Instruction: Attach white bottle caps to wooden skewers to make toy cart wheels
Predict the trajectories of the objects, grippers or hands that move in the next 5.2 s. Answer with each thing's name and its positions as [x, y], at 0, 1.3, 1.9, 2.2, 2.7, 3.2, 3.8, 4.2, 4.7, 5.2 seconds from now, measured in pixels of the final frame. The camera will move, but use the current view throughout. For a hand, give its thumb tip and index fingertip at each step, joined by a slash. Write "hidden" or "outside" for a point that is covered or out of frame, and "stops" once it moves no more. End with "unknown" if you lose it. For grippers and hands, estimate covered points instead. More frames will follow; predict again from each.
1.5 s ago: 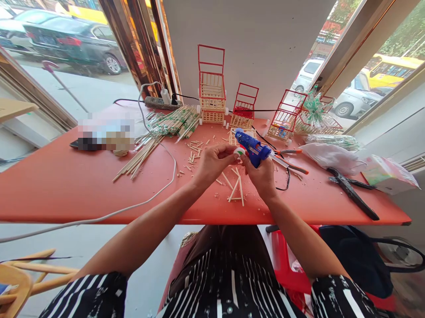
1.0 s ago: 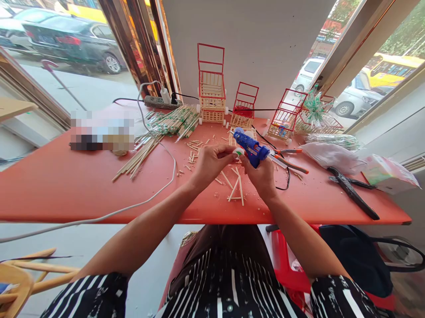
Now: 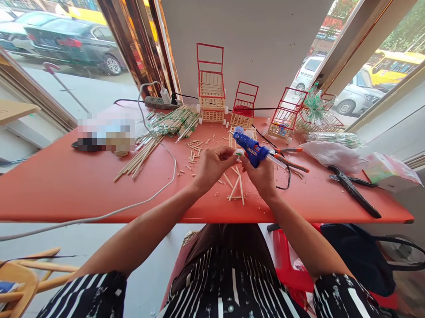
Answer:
blue hot glue gun: [252, 148] [251, 148] [259, 144] [253, 147] [248, 150] [256, 145] [256, 145] [254, 146] [249, 147] [271, 139]
white bottle cap: [239, 153] [238, 154] [243, 148] [240, 150] [236, 149] [241, 150] [240, 150] [240, 151] [238, 150] [227, 142]
left hand: [241, 156]/[240, 154] [241, 156]/[239, 152] [239, 147]/[236, 142] [238, 146]/[238, 156] [240, 150]/[239, 151] [244, 153]/[240, 150] [245, 154]/[241, 149] [245, 152]/[240, 150] [239, 145]/[240, 154] [234, 148]/[226, 135]
right hand: [239, 152]/[243, 159] [238, 153]/[243, 159] [243, 149]/[246, 152] [241, 152]/[245, 153] [240, 154]/[244, 152] [242, 151]/[246, 152] [241, 150]/[245, 154] [241, 151]/[245, 154] [241, 153]/[244, 151] [254, 144]/[252, 148]

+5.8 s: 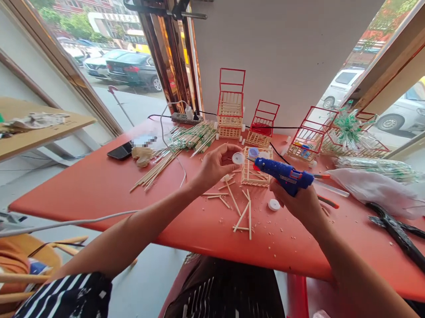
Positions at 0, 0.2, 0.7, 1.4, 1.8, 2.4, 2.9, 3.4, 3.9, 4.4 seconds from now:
blue hot glue gun: [286, 175] [284, 178] [281, 183] [273, 184] stops
white bottle cap: [238, 158] [239, 162] [237, 167] [238, 172] stops
left hand: [242, 168]/[240, 153] [243, 171]/[241, 158] [241, 173]/[241, 165] [240, 175]/[240, 167] stops
right hand: [268, 182]/[275, 190] [268, 185]/[274, 190] [266, 189]/[264, 188] [261, 190]/[263, 190] [261, 190]/[261, 189] [260, 189]/[259, 186] [260, 190]/[262, 191] [259, 190]/[261, 188] [259, 189]/[262, 187] [260, 190]/[264, 190]

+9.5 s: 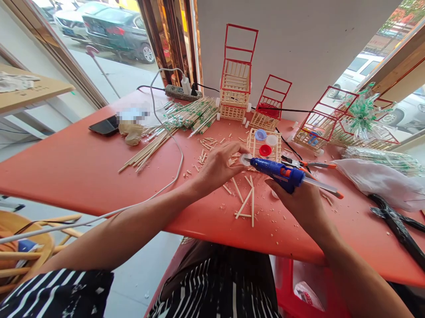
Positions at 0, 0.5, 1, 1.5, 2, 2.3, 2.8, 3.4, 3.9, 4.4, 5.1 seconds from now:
blue hot glue gun: [280, 173] [280, 173] [281, 172] [282, 170] [276, 171] [290, 159] [332, 171] [329, 174] stops
white bottle cap: [246, 160] [246, 159] [245, 158] [243, 154] [240, 150] [234, 136] [237, 140] [235, 137] [234, 134] [225, 122] [257, 170]
wooden skewer with a white cap on one end: [234, 181] [234, 181] [234, 181] [234, 181] [234, 181] [234, 181] [234, 181] [234, 181] [232, 177] [259, 155] [297, 150]
left hand: [247, 164]/[248, 157] [246, 163]/[247, 155] [245, 162]/[247, 154] [243, 159]/[244, 150] [245, 158]/[242, 147] [240, 145]/[233, 127] [244, 151]/[233, 132] [242, 148]/[233, 131] [240, 144]/[232, 129] [236, 135]/[224, 119] [263, 180]/[259, 165]
right hand: [267, 177]/[271, 177] [267, 177]/[272, 178] [267, 176]/[273, 177] [268, 175]/[275, 177] [268, 179]/[270, 170] [291, 168]/[289, 151] [336, 182]/[331, 164] [339, 175]/[336, 169] [236, 187]/[244, 191] [258, 167]/[263, 175] [273, 161]/[272, 164]

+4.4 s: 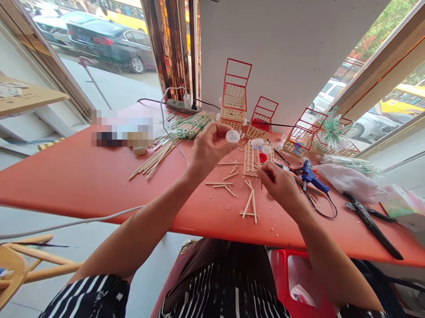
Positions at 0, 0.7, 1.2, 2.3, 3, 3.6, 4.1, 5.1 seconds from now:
white bottle cap: [232, 136] [258, 173] stops
wooden skewer with a white cap on one end: [259, 162] [288, 157] [283, 159] [279, 159] [279, 157] [272, 156] stops
left hand: [242, 146]/[232, 133] [263, 182]/[259, 170] stops
right hand: [257, 171]/[262, 178] [271, 166]/[270, 168] [269, 167]/[270, 171] [266, 168]/[269, 173] [264, 167]/[266, 173] [261, 167]/[264, 174] stops

